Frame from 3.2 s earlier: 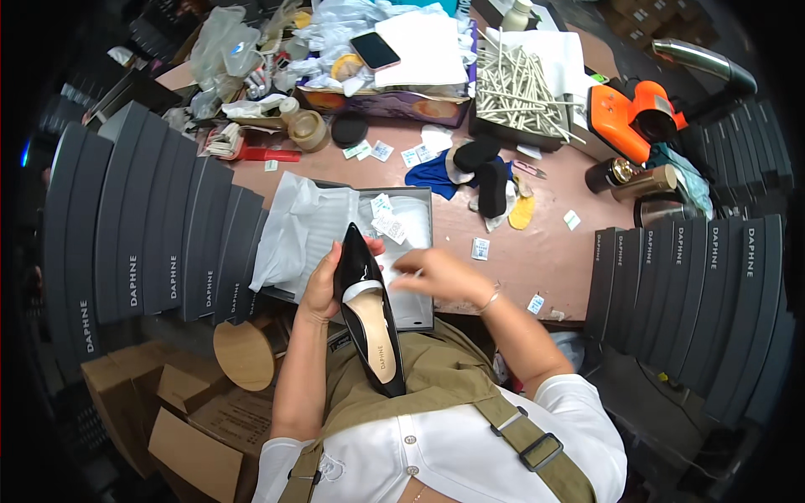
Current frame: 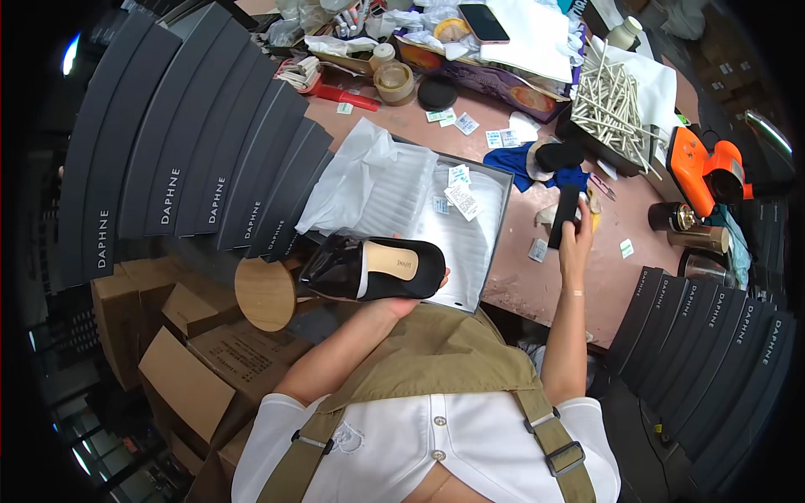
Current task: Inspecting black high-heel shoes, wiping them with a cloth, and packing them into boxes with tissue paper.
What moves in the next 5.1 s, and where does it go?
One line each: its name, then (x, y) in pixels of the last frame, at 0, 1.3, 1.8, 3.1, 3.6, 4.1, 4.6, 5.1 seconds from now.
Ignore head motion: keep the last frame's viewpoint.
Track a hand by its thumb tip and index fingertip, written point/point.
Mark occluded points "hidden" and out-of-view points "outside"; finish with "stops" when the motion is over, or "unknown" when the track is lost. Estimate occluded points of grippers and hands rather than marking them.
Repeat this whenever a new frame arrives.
black high-heel shoe: (374, 269) (363, 209) (493, 223) (391, 226) (382, 220) (359, 182) (351, 193) (351, 193)
black oval polishing sponge: (565, 216) (545, 215) (547, 228) (435, 262) (416, 296) (541, 221) stops
white ribbed foam sheet: (425, 207) (425, 207) (425, 207) (425, 207) (425, 207) (425, 207) (450, 225) (464, 237)
left hand: (389, 235)/(428, 249) (381, 224)/(406, 223) (458, 282)/(448, 257) (396, 218)/(415, 217) (394, 242)/(413, 219) (378, 202)/(360, 178) (459, 241)/(443, 211) (455, 250)/(459, 256)
right hand: (559, 223)/(573, 202) (531, 228)/(547, 204) (524, 220)/(473, 210) (474, 278)/(466, 244) (438, 310)/(426, 284) (474, 225)/(487, 196) (485, 231)/(489, 222) (505, 231)/(506, 225)

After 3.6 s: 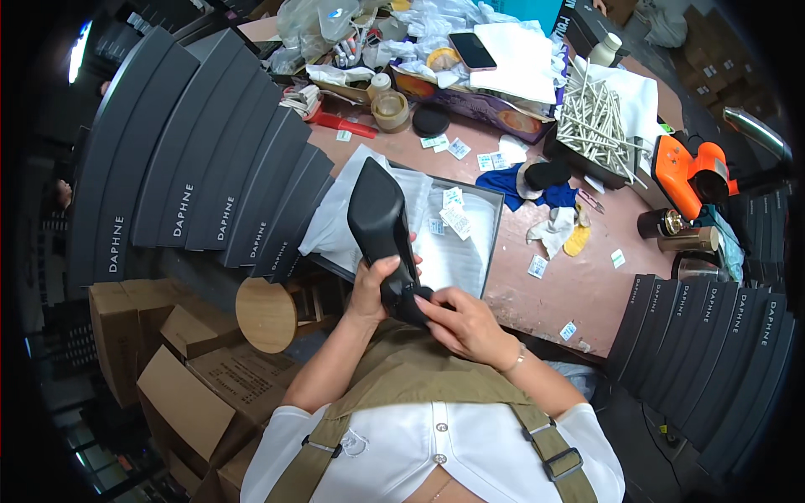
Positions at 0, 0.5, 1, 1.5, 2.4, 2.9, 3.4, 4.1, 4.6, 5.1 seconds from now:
black high-heel shoe: (384, 236) (359, 203) (354, 214) stops
black high-heel shoe: hidden hidden hidden hidden (456, 226) (442, 217) (413, 209) (510, 232) (459, 223) (417, 226)
black oval polishing sponge: (416, 306) (532, 235) (532, 235) (532, 235) hidden hidden hidden hidden hidden hidden
white ribbed foam sheet: (431, 236) (431, 236) (446, 238) (458, 250) (528, 264) stops
white fabric shoe bag: hidden hidden hidden hidden (451, 227) (426, 219) (421, 227) (396, 230) (454, 251) (454, 251)
white shoe support stick: hidden hidden hidden hidden hidden hidden hidden (526, 228) (482, 235) (499, 203)
crumpled white tissue wad: hidden hidden hidden hidden hidden hidden hidden (482, 215) (444, 194) (418, 199)
left hand: (394, 256)/(411, 236) (378, 221)/(361, 199) (455, 258)/(439, 231) (452, 266)/(455, 274) (443, 271)/(434, 249) (441, 250)/(447, 240) (399, 248)/(421, 242) (349, 280)/(353, 265) (423, 235)/(443, 226) (405, 213)/(415, 203)
right hand: (437, 320)/(426, 295) (469, 242)/(480, 214) (480, 248)/(483, 239) (498, 246)/(499, 240) (473, 246)/(474, 216) (460, 225)/(480, 196) (438, 325)/(443, 317) (565, 236)/(543, 223) (518, 279)/(501, 240) (514, 230)/(523, 227)

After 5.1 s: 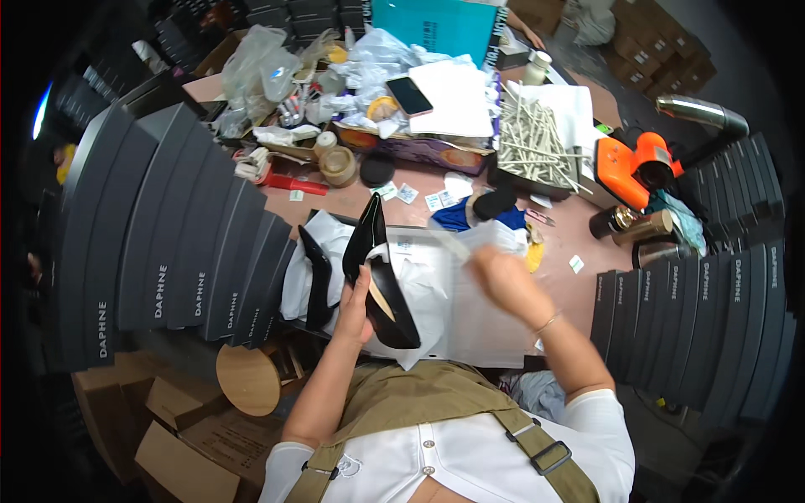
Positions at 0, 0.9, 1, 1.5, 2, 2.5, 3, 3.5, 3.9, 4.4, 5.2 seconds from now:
black high-heel shoe: (380, 279) (371, 303) (378, 303) (382, 310) (374, 318) (383, 330) (402, 352) (407, 352) (417, 358) (402, 349) (391, 354)
crumpled white tissue wad: (377, 254) (357, 281) (365, 278) (367, 289) (415, 268) hidden hidden hidden hidden hidden hidden
left hand: (368, 269)/(375, 257) (338, 288)/(369, 281) (346, 289)/(377, 283) (350, 295)/(380, 290) (341, 304)/(376, 296) (345, 306)/(375, 300) (353, 299)/(355, 290) (369, 300)/(368, 290) (382, 310)/(377, 297) (371, 292)/(376, 274) (344, 298)/(350, 287)
right hand: (471, 266)/(479, 262) (429, 279)/(437, 267) (407, 284)/(414, 266) (407, 297)/(416, 288) (422, 300)/(422, 284) (353, 305)/(362, 302) (362, 322)/(368, 331) (383, 325)/(390, 323) (393, 332)/(401, 331) (381, 321)/(372, 301) (358, 342)/(368, 340)

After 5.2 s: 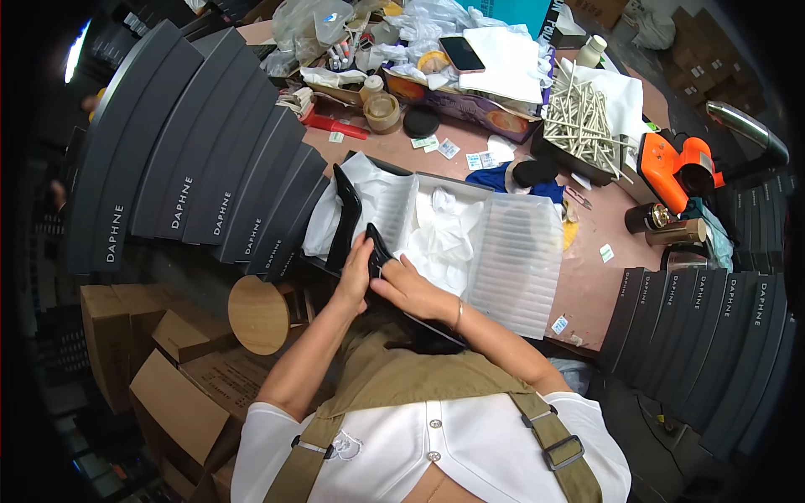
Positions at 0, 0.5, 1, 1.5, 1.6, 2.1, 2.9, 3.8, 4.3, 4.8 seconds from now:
black high-heel shoe: (407, 306) (406, 285) (402, 266) (423, 279) (415, 279) (408, 269) (418, 276) (405, 273) (402, 265) (428, 281)
crumpled white tissue wad: hidden hidden (456, 236) (418, 253) (408, 252) (399, 245) hidden hidden hidden hidden
crumpled white tissue wad: (443, 201) (443, 201) (443, 201) (443, 201) (443, 201) (443, 201) (443, 201) (438, 204) (431, 225) (418, 258)
left hand: (368, 240)/(377, 232) (374, 251)/(398, 247) (372, 245)/(400, 240) (400, 256)/(420, 257) (401, 257)/(414, 257) (382, 249)/(399, 246) (403, 253)/(411, 251) (393, 261)/(399, 253) (383, 251)/(390, 244) (420, 268)/(413, 253)
right hand: (376, 286)/(386, 288) (428, 212)/(428, 196) (449, 235)/(449, 219) (415, 274)/(421, 269) (419, 259)/(423, 251) (441, 226)/(433, 201) (434, 267)/(421, 256) (429, 221)/(432, 191) (434, 219)/(443, 211) (425, 261)/(435, 247)

